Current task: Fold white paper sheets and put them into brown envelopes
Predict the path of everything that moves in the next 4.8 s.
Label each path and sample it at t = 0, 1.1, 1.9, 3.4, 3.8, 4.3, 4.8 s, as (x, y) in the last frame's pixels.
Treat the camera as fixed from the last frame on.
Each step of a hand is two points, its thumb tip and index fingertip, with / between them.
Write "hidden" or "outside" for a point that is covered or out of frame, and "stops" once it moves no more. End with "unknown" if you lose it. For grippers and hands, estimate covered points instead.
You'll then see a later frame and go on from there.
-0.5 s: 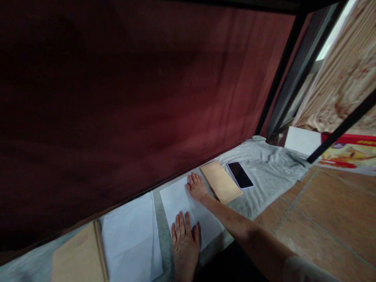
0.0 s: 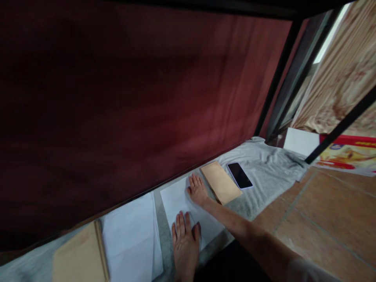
left hand: (194, 228)/(187, 214) (194, 256)/(194, 237) (178, 273)/(191, 250) (177, 250)/(178, 251) (177, 248)/(178, 253) (173, 226)/(170, 239) (171, 226)/(171, 234)
right hand: (188, 190)/(190, 179) (214, 236)/(208, 221) (225, 234)/(212, 228) (217, 226)/(213, 227) (217, 225)/(214, 227) (209, 207)/(209, 198) (210, 206)/(209, 198)

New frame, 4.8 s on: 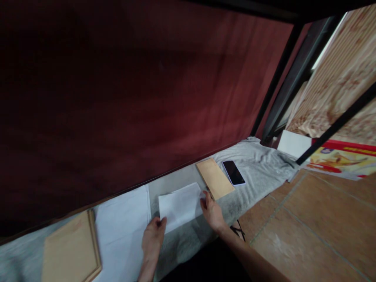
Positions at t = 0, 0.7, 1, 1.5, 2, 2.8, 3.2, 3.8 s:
left hand: (164, 218)/(164, 226) (164, 217)/(161, 219) (163, 216)/(163, 219) (178, 209)/(174, 201) (177, 215)/(176, 202) (179, 211)/(174, 199) (185, 207)/(182, 195) (174, 212)/(162, 204)
right hand: (203, 200)/(202, 193) (199, 204)/(194, 196) (182, 210)/(183, 196) (183, 212)/(185, 198) (179, 203)/(179, 194) (189, 207)/(191, 193) (191, 213)/(192, 199) (191, 214)/(192, 199)

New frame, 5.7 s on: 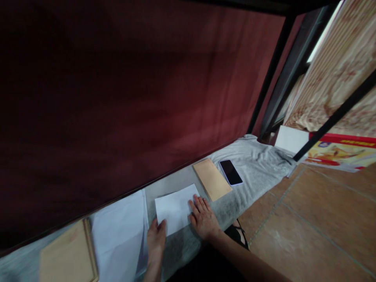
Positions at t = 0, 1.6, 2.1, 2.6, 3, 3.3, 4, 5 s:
white paper sheet: (179, 208) (175, 202) (172, 202) (173, 203) (175, 204) (176, 202) stops
right hand: (189, 217)/(190, 202) (187, 215)/(184, 218) (187, 214)/(186, 200) (183, 209)/(183, 197) (177, 206)/(176, 195) (180, 206)/(177, 195) (177, 197)/(178, 186) (188, 213)/(188, 199)

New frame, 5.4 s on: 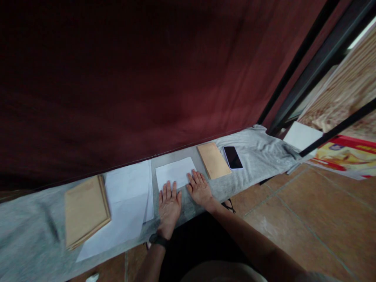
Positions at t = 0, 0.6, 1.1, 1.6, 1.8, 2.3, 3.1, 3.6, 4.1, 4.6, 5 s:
left hand: (180, 194)/(175, 183) (186, 184)/(181, 175) (179, 172)/(175, 165) (181, 180)/(180, 170) (183, 188)/(182, 177) (184, 198)/(182, 186) (184, 198)/(182, 188) (184, 198)/(183, 189) (184, 198)/(183, 188) stops
right hand: (188, 186)/(188, 174) (189, 186)/(192, 174) (188, 186)/(192, 173) (189, 186)/(192, 173) (189, 186)/(192, 173) (189, 186)/(191, 174) (175, 180)/(172, 174) (163, 182)/(160, 177) (172, 179)/(171, 171) (189, 175)/(191, 165) (183, 185)/(183, 176)

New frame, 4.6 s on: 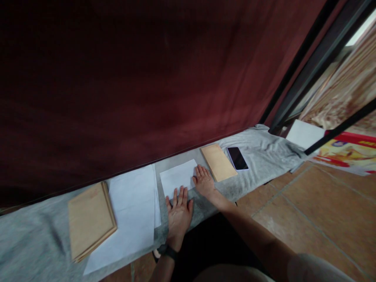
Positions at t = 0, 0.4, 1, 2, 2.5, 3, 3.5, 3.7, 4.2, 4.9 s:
left hand: (190, 203)/(188, 189) (190, 203)/(188, 190) (189, 203)/(189, 190) (181, 179)/(176, 171) (180, 181)/(176, 172) (174, 177)/(164, 172) (183, 202)/(174, 190) (184, 201)/(178, 189) (185, 201)/(178, 190) (191, 200)/(186, 188)
right hand: (194, 178)/(196, 168) (189, 189)/(188, 179) (192, 197)/(191, 185) (194, 196)/(195, 183) (184, 171)/(185, 164) (186, 170)/(190, 162) (187, 170)/(191, 161) (186, 173)/(189, 163) (195, 196)/(194, 183) (195, 196)/(196, 183)

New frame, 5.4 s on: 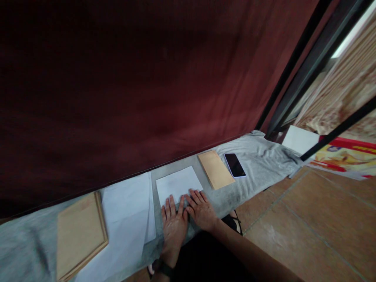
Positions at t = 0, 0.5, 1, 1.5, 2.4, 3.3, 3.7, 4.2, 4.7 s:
white paper sheet: (179, 186) (179, 186) (179, 186) (178, 186) (177, 185) (184, 167) (189, 200) (182, 198) (182, 199)
left hand: (183, 211)/(183, 197) (185, 210)/(183, 196) (186, 210)/(184, 195) (185, 210)/(179, 196) (184, 210)/(177, 197) (165, 205)/(166, 192) (172, 209)/(169, 199) (167, 205)/(161, 192) (182, 206)/(179, 193)
right hand: (187, 208)/(185, 195) (196, 192)/(197, 182) (196, 184)/(199, 181) unknown

